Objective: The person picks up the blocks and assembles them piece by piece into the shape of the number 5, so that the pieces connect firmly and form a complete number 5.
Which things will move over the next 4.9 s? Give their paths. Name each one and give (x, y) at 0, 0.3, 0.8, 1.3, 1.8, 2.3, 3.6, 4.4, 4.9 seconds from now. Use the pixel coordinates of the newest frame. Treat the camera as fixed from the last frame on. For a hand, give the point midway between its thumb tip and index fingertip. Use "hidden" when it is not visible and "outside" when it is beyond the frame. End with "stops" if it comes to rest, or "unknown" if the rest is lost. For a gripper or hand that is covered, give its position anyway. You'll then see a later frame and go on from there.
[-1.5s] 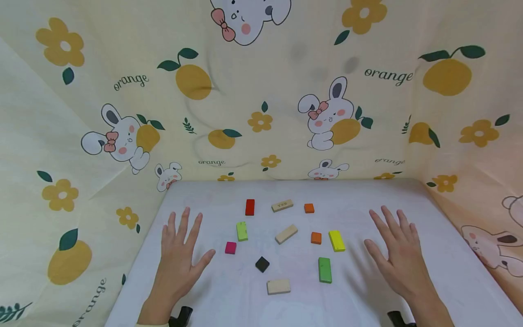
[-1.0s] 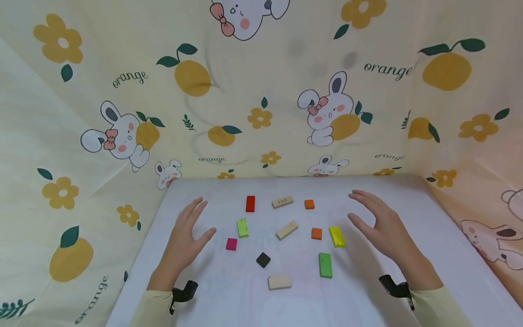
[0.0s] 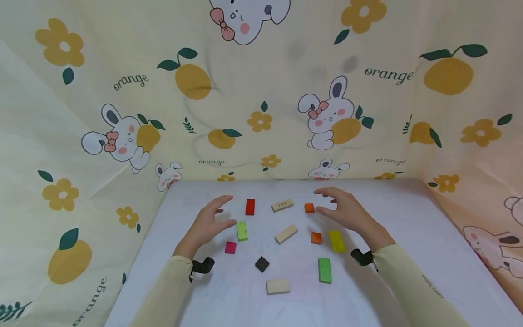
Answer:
red rectangular block: (250, 207) (250, 207) (250, 207) (250, 207) (250, 207) (250, 207) (251, 206) (253, 206) (261, 203)
left hand: (239, 208) (242, 202) (245, 199) (245, 196) (247, 197) (253, 200) (259, 206) (262, 205) (271, 204)
right hand: (320, 201) (316, 200) (311, 199) (314, 194) (310, 194) (301, 195) (289, 204) (290, 204) (290, 199)

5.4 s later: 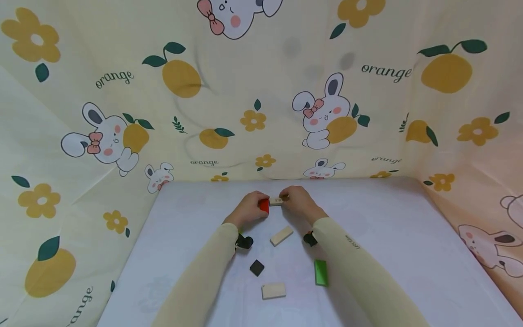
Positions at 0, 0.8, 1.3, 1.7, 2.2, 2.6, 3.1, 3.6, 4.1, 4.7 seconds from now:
orange square block: (305, 209) (305, 209) (305, 209) (305, 209) (303, 206) (300, 199) (295, 199) stops
right hand: (286, 200) (285, 201) (289, 194) (304, 199) (306, 208) (302, 202) (298, 200) stops

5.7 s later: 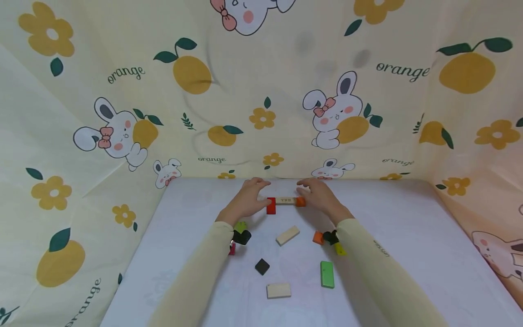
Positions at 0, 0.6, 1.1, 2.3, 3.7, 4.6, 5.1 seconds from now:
light green rectangular block: (241, 227) (241, 227) (242, 231) (242, 231) (263, 220) (271, 222) (271, 223)
left hand: (275, 192) (256, 220) (251, 230) (251, 230) (272, 219) (279, 221) (279, 224)
right hand: (302, 188) (286, 198) (284, 205) stops

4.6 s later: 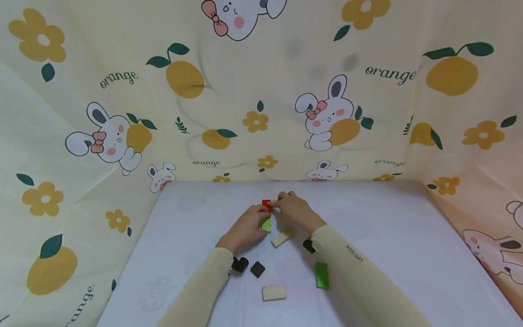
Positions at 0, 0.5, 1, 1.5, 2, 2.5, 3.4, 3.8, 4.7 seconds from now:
right hand: (279, 209) (279, 209) (279, 209) (278, 210) (278, 209) (278, 209) (286, 209) (283, 230) (286, 238)

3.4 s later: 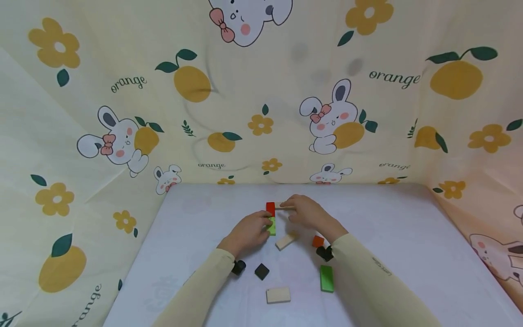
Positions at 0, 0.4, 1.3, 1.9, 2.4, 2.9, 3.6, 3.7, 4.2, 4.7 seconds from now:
plain narrow wooden block: (285, 241) (285, 241) (284, 241) (284, 241) (285, 232) stops
right hand: (291, 212) (287, 232) (290, 241) (289, 241) (291, 232) stops

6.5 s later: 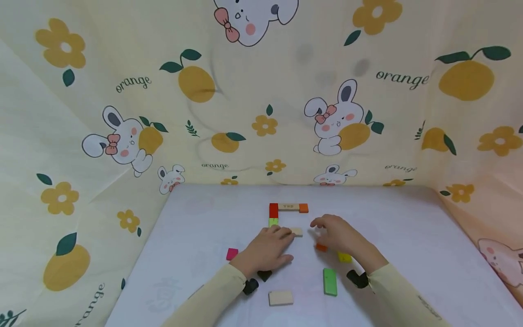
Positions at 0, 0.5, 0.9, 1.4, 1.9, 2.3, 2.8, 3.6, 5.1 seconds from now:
orange square block: (322, 247) (322, 243) (321, 238) (313, 231) (308, 230) stops
right hand: (318, 235) (321, 243) (320, 238) (313, 229) (308, 230) (307, 231) (308, 232) (305, 232) (346, 246)

